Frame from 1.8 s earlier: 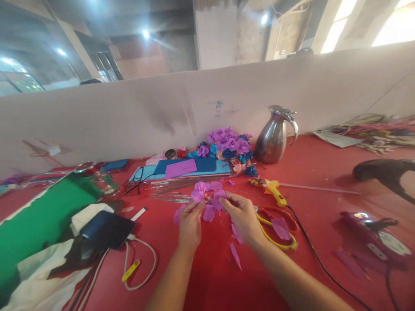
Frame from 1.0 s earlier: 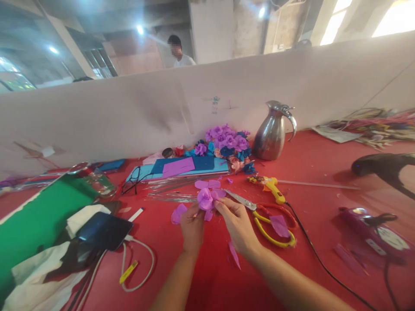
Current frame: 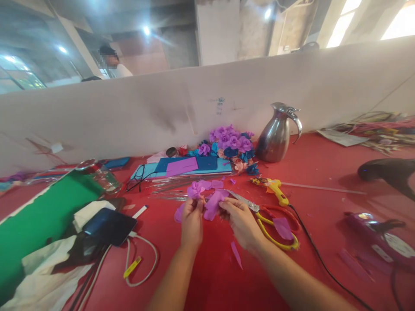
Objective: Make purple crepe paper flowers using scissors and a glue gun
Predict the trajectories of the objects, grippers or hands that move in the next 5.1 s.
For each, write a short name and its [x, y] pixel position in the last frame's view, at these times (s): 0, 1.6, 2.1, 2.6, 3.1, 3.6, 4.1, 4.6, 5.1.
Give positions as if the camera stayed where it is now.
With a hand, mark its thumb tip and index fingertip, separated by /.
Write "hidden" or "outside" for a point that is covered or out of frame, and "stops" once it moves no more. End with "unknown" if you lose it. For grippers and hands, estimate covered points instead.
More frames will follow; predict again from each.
scissors with yellow and red handles: [261, 213] [261, 212] [249, 225] [246, 229] [247, 230] [252, 231] [253, 230] [258, 215] [252, 206]
purple crepe paper petal: [215, 204] [199, 202] [205, 209] [206, 211] [207, 212] [206, 211] [205, 209] [198, 203] [201, 202]
right hand: [219, 204]/[218, 211] [282, 229]/[269, 212] [248, 247]/[245, 217] [245, 243]/[239, 221] [246, 240]/[239, 224] [256, 245]/[245, 227] [256, 242]/[248, 225] [255, 228]/[253, 209] [256, 213]/[253, 201]

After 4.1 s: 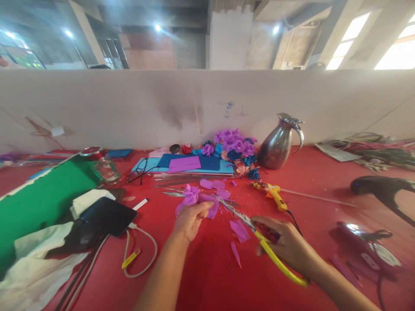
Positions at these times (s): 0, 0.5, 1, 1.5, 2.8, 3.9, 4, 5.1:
purple crepe paper flower: [191, 195] [184, 194] [185, 195] [184, 195] [184, 198] [193, 200] [197, 197] [201, 211]
scissors with yellow and red handles: [255, 229] [260, 216] [253, 208] [251, 211] [238, 222] [252, 209] stops
yellow glue gun: [274, 193] [274, 193] [274, 193] [274, 193] [274, 193] [274, 193] [274, 193] [285, 204]
purple crepe paper petal: [210, 205] [203, 199] [206, 198] [205, 198] [211, 205] [216, 201] [219, 200] [214, 238]
left hand: [213, 203]/[200, 207] [206, 195]/[200, 199] [205, 195]/[201, 195] [208, 195]/[200, 194] [209, 194]/[204, 195] [213, 194]/[207, 198] [217, 197]/[213, 199] [217, 230]/[213, 227]
right hand: [257, 241]/[249, 225] [256, 228]/[254, 211] [256, 215]/[253, 204] [251, 220]/[249, 204] [240, 232]/[235, 212] [218, 203]/[221, 206] [221, 208]/[225, 208] [286, 204]/[281, 211]

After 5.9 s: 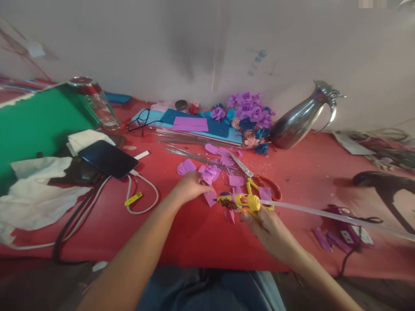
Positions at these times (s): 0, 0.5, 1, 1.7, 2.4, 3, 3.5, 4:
purple crepe paper flower: [209, 174] [209, 175] [209, 174] [209, 174] [204, 173] [217, 153] [223, 148] [227, 147]
yellow glue gun: [246, 203] [240, 203] [241, 201] [245, 197] [275, 161] [278, 163] stops
purple crepe paper petal: [211, 198] [211, 198] [211, 198] [211, 198] [211, 198] [227, 161] [242, 154] [239, 152]
left hand: [213, 190]/[210, 190] [211, 193]/[206, 192] [211, 193]/[206, 192] [212, 193]/[204, 191] [212, 186]/[213, 185] [228, 168]/[222, 161] [227, 157]/[224, 161] [231, 162]/[225, 161]
right hand: [245, 213]/[243, 218] [240, 213]/[234, 210] [240, 208]/[233, 203] [244, 205]/[239, 202] [273, 156]/[278, 171] [228, 172]/[232, 179] [257, 147]/[249, 158] [251, 149]/[240, 161]

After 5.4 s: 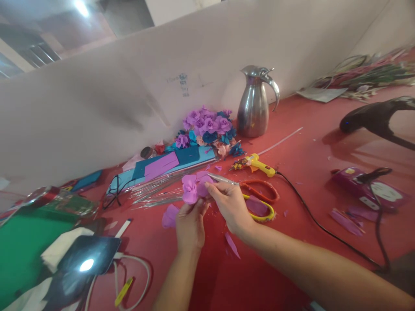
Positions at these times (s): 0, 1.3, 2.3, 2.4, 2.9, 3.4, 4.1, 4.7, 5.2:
purple crepe paper flower: [191, 188] [192, 194] [195, 194] [195, 194] [196, 191] [199, 190] [199, 194] [192, 199] [191, 199]
left hand: [207, 198]/[202, 199] [204, 201]/[202, 198] [207, 203]/[206, 199] [207, 204]/[206, 200] [206, 203]/[206, 199] [206, 205]/[206, 202] [199, 203]/[198, 193] [196, 203]/[197, 199] [195, 203]/[196, 198]
right hand: [205, 184]/[205, 199] [206, 201]/[195, 205] [201, 201]/[200, 207] [201, 201]/[198, 207] [195, 201]/[196, 203] [195, 205]/[198, 203] [204, 202]/[198, 208] [206, 206]/[201, 203] [196, 195]/[202, 199]

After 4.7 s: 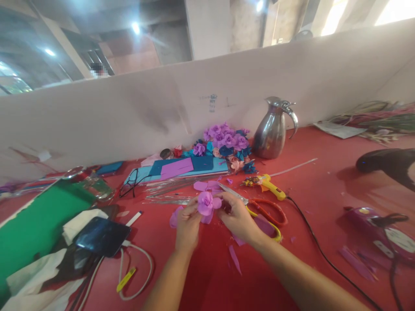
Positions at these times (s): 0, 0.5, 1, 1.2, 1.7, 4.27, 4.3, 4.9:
right hand: [219, 212]/[215, 208] [215, 198]/[217, 205] [215, 199]/[212, 206] [218, 196]/[218, 206] [217, 196]/[218, 205] [213, 203]/[214, 205] [213, 203]/[214, 205] [215, 199]/[210, 205]

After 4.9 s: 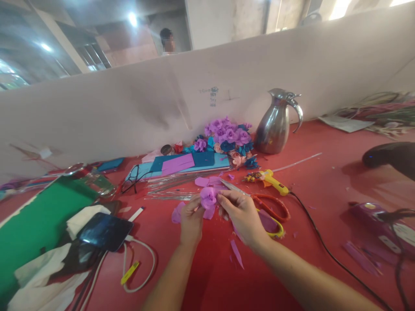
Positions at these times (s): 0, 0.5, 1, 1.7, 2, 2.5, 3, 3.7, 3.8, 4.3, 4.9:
purple crepe paper flower: [208, 197] [208, 197] [203, 192] [196, 188] [195, 189] [194, 189] [201, 187] [203, 192] [201, 191] [204, 193] [207, 196]
purple crepe paper petal: [239, 231] [239, 231] [239, 231] [239, 231] [238, 235] [229, 211] [211, 208] [207, 201] [205, 198] [211, 195] [212, 195]
left hand: [211, 202]/[212, 200] [211, 201]/[212, 200] [206, 200]/[206, 199] [197, 194]/[197, 194] [198, 195]/[197, 195] [199, 198]/[195, 195] [206, 198]/[203, 197] [208, 201]/[207, 198] [206, 199]/[204, 198] [210, 202]/[207, 198] [211, 203]/[208, 198]
right hand: [217, 195]/[212, 201] [218, 194]/[219, 203] [246, 176]/[248, 186] [243, 217]/[240, 221] [245, 218]/[244, 224] [234, 217]/[230, 216] [217, 206]/[215, 206] [217, 200]/[215, 190] [217, 198]/[214, 188] [216, 195]/[213, 204] [219, 195]/[215, 203]

